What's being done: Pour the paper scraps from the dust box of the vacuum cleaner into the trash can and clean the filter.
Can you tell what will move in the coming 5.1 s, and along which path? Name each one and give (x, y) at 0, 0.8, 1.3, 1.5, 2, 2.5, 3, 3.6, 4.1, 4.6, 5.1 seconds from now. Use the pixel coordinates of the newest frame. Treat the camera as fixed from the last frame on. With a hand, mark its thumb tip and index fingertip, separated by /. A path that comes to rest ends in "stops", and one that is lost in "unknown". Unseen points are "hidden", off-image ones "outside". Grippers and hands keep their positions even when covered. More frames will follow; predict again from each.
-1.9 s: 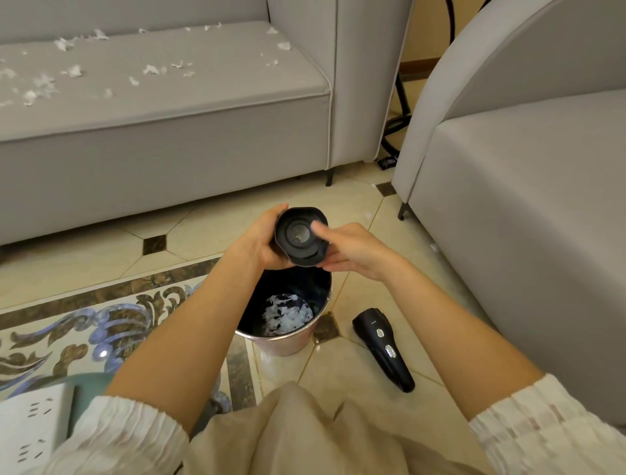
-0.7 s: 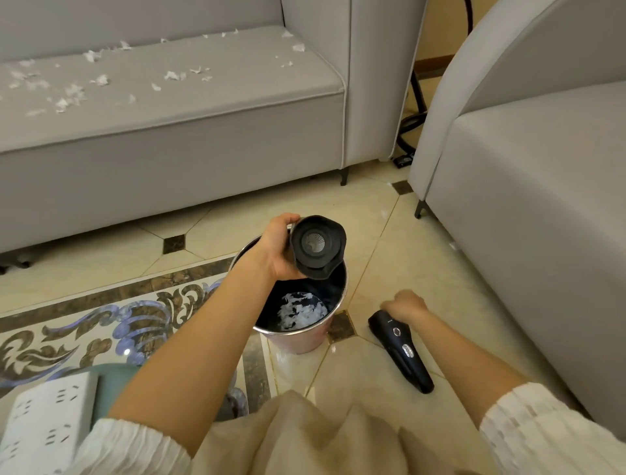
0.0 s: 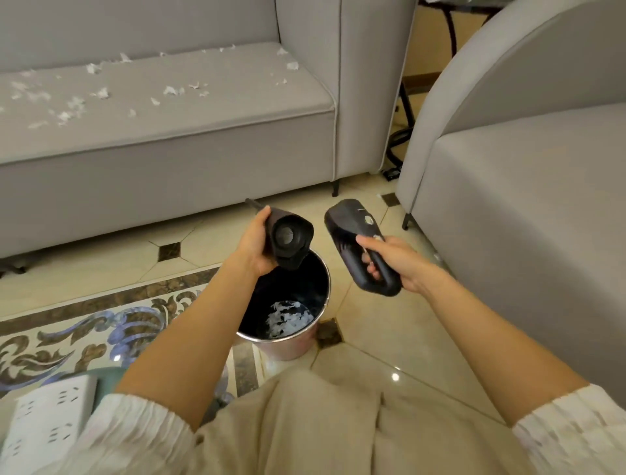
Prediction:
black vacuum dust box with nozzle: (283, 233) (226, 193) (210, 201) (208, 201) (207, 195) (218, 192) (225, 194) (247, 187) (278, 202) (288, 219) (265, 220)
black handheld vacuum body: (361, 245) (272, 227) (245, 231) (241, 234) (242, 226) (236, 229) (245, 232) (274, 224) (361, 247) (358, 288) (353, 310)
round black vacuum filter: (286, 235) hidden hidden hidden hidden hidden hidden hidden (282, 207) (287, 219) (266, 216)
left hand: (272, 207)/(293, 221) (232, 184)/(252, 188) (215, 187)/(238, 196) (213, 187)/(236, 197) (213, 181)/(229, 191) (219, 170)/(232, 191) (231, 176)/(236, 197) (255, 170)/(256, 188) (269, 190)/(288, 195) (277, 197)/(297, 211) (262, 200)/(281, 211)
right hand: (353, 239)/(357, 251) (281, 223)/(294, 244) (254, 227)/(271, 248) (251, 230)/(270, 249) (253, 238)/(272, 246) (251, 244)/(267, 250) (255, 236)/(270, 251) (273, 224)/(297, 248) (361, 251)/(364, 265) (353, 303)/(364, 305) (266, 206)/(266, 212)

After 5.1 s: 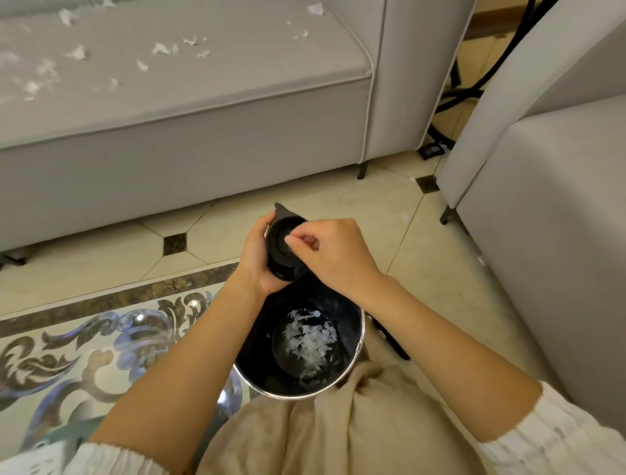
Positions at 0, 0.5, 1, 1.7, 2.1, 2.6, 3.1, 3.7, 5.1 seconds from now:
black vacuum dust box with nozzle: (284, 243) (273, 276) (252, 288) (222, 265) (216, 243) (261, 264) (265, 262) (239, 251) (247, 250)
round black vacuum filter: (287, 242) (274, 275) (253, 287) (240, 265) (237, 255) (257, 260) (269, 262) (285, 251) (250, 265)
left hand: (280, 215)/(305, 233) (270, 242)/(299, 262) (240, 253)/(282, 267) (211, 254)/(246, 242) (209, 236)/(245, 236) (225, 236)/(279, 244) (239, 237)/(288, 245) (236, 244)/(267, 231) (227, 248)/(261, 240)
right hand: (287, 236)/(287, 241) (269, 274)/(279, 291) (252, 280)/(251, 295) (247, 257)/(238, 279) (239, 247)/(226, 264) (288, 248)/(278, 252) (257, 282)/(261, 261) (267, 252)/(270, 245) (250, 250)/(244, 274)

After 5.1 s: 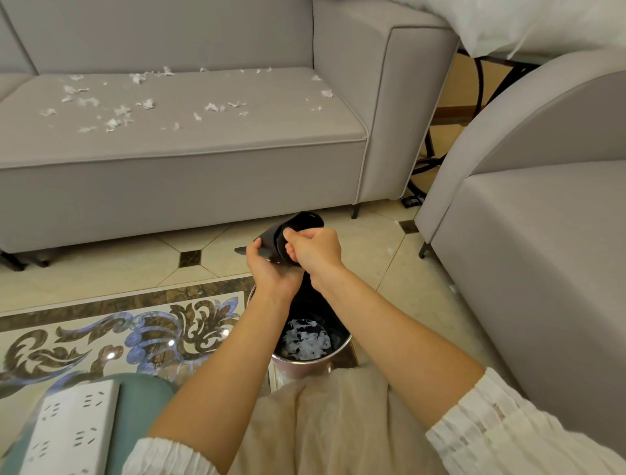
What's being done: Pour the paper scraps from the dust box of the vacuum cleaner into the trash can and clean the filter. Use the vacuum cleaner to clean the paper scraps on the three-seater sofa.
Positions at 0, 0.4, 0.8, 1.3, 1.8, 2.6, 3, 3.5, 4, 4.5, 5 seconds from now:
black vacuum dust box with nozzle: (280, 238) (280, 234) (288, 230) (297, 227) (309, 229) (311, 236) (302, 238) (299, 233) (270, 146) outside outside
black handheld vacuum body: (375, 335) (375, 335) (375, 335) (375, 335) (375, 335) (372, 329) (373, 285) (367, 267) (375, 128) outside outside
round black vacuum filter: (288, 241) (290, 233) (286, 233) (293, 234) (308, 231) (307, 235) (301, 237) (310, 241) hidden hidden hidden
left hand: (267, 235)/(290, 233) (268, 223)/(293, 223) (267, 221)/(300, 226) (281, 226)/(306, 231) (301, 222)/(319, 230) (304, 223)/(315, 230) (293, 221)/(307, 229) (303, 216)/(319, 231) (286, 122)/(306, 153) outside outside
right hand: (288, 232)/(284, 245) (286, 233)/(283, 234) (288, 234)/(283, 235) (302, 248)/(292, 220) (311, 243)/(299, 224) (364, 340)/(373, 336) (366, 292)/(365, 294) (360, 252)/(366, 279) (360, 102)/(379, 139) outside outside

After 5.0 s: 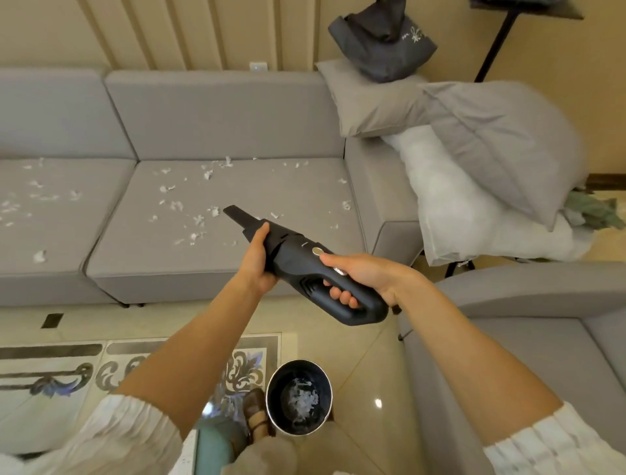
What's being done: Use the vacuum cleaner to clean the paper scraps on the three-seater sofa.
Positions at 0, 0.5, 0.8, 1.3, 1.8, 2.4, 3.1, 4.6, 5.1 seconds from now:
black vacuum dust box with nozzle: (264, 235) (204, 168) (210, 158) (256, 133) (266, 129) (265, 122) (293, 156) (341, 225) (342, 221)
black handheld vacuum body: (324, 276) (215, 171) (215, 159) (287, 129) (308, 128) (281, 123) (308, 155) (349, 242) (348, 241)
left hand: (273, 224)/(289, 235) (209, 154)/(226, 169) (203, 144)/(224, 159) (259, 111)/(267, 133) (282, 116)/(276, 136) (279, 119)/(279, 137) (299, 155)/(303, 171) (339, 238)/(349, 246) (338, 235)/(348, 244)
right hand: (317, 255)/(326, 283) (235, 175)/(243, 202) (234, 172)/(246, 192) (282, 144)/(291, 157) (301, 134)/(306, 151) (282, 131)/(279, 145) (310, 160)/(304, 169) (348, 239)/(341, 249) (347, 237)/(341, 246)

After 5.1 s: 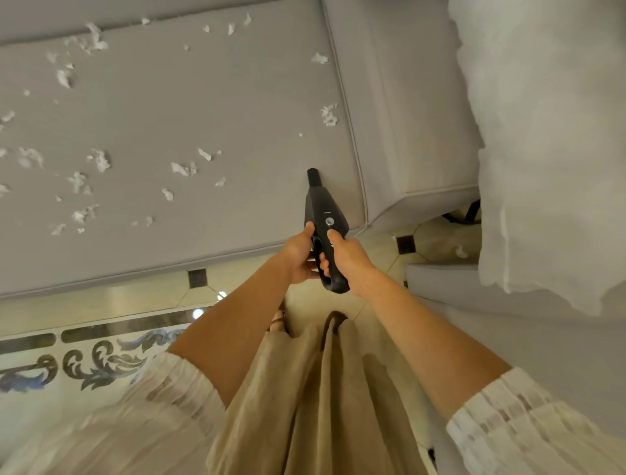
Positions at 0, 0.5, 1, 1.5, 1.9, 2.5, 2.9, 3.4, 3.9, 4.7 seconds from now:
black vacuum dust box with nozzle: (317, 197) (300, 157) (289, 149) (305, 183) (300, 147) (315, 174) (319, 140) (327, 121) (332, 114) (312, 81)
black handheld vacuum body: (330, 245) (308, 204) (299, 198) (316, 239) (305, 199) (316, 231) (321, 197) (332, 176) (341, 169) (320, 136)
left hand: (312, 225)/(330, 243) (293, 183)/(309, 203) (285, 180)/(299, 198) (303, 219)/(315, 240) (290, 181)/(302, 200) (302, 211)/(317, 228) (306, 178)/(320, 191) (316, 156)/(330, 171) (324, 151)/(339, 166) (304, 118)/(319, 134)
right hand: (328, 234)/(317, 249) (308, 193)/(298, 208) (298, 188)/(288, 204) (320, 224)/(306, 247) (305, 186)/(296, 207) (319, 218)/(306, 237) (322, 183)/(313, 203) (330, 159)/(322, 183) (341, 153)/(333, 174) (318, 120)/(308, 142)

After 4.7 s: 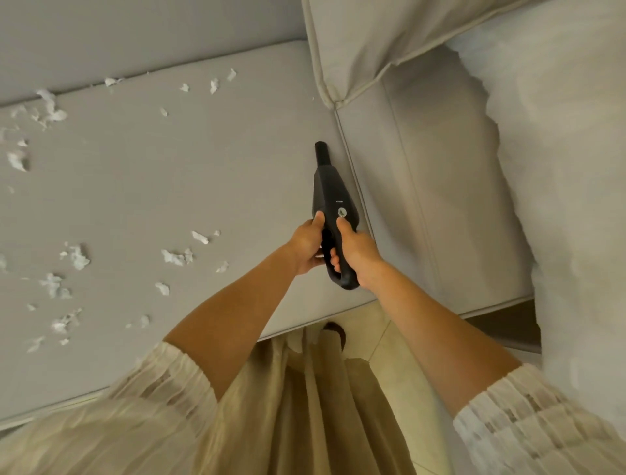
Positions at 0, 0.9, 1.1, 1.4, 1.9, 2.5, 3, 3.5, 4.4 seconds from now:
black vacuum dust box with nozzle: (327, 174) (296, 110) (297, 119) (292, 163) (261, 145) (229, 94) (225, 119) (194, 81) (221, 192)
black handheld vacuum body: (339, 235) (305, 166) (308, 176) (308, 227) (284, 203) (253, 151) (249, 180) (221, 138) (257, 250)
left hand: (320, 215)/(337, 229) (290, 144)/(302, 159) (293, 156)/(303, 169) (292, 208)/(302, 216) (265, 190)/(279, 198) (233, 137)/(250, 147) (231, 169)/(245, 173) (198, 126)/(214, 133) (236, 240)/(247, 238)
right hand: (338, 220)/(327, 243) (307, 149)/(293, 176) (311, 159)/(297, 186) (309, 207)/(296, 236) (283, 186)/(275, 216) (250, 129)/(247, 164) (245, 162)/(239, 191) (216, 119)/(217, 150) (252, 234)/(252, 265)

